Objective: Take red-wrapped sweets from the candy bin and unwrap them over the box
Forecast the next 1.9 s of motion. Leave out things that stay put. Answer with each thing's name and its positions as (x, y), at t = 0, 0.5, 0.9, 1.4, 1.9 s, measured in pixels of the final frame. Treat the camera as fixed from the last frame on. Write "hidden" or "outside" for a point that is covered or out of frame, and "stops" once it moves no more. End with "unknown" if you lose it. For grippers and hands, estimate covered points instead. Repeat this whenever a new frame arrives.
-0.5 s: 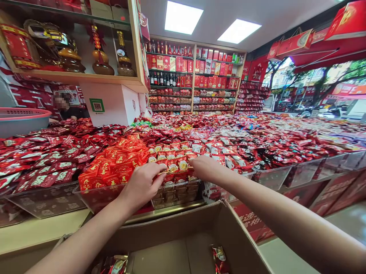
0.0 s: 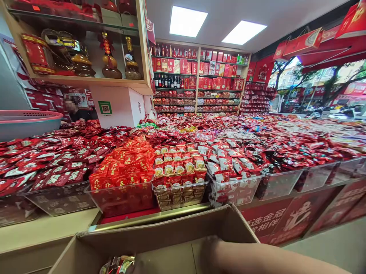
red and gold wrapped sweets: hidden hidden outside (171, 252) (168, 255)

